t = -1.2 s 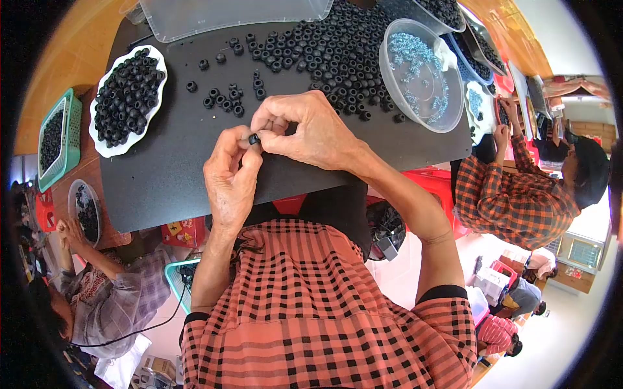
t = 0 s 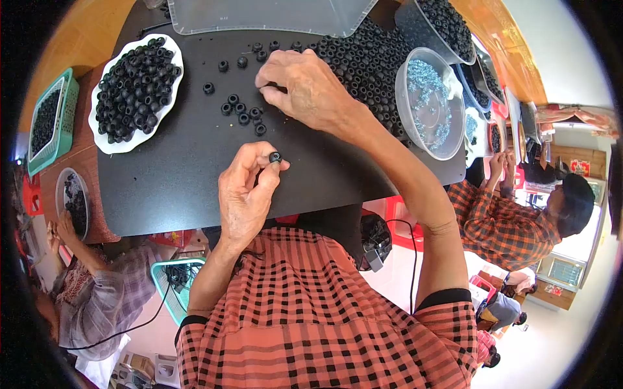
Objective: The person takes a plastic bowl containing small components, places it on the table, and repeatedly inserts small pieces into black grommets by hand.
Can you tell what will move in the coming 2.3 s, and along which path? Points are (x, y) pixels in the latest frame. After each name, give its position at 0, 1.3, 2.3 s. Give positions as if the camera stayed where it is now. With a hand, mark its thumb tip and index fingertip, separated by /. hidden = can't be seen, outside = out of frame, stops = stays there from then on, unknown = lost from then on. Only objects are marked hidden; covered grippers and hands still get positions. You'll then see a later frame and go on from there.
black grommet: (256, 113) (265, 116) (279, 143)
right hand: (270, 90)/(267, 84) (275, 119)/(263, 109) (285, 145)/(286, 138)

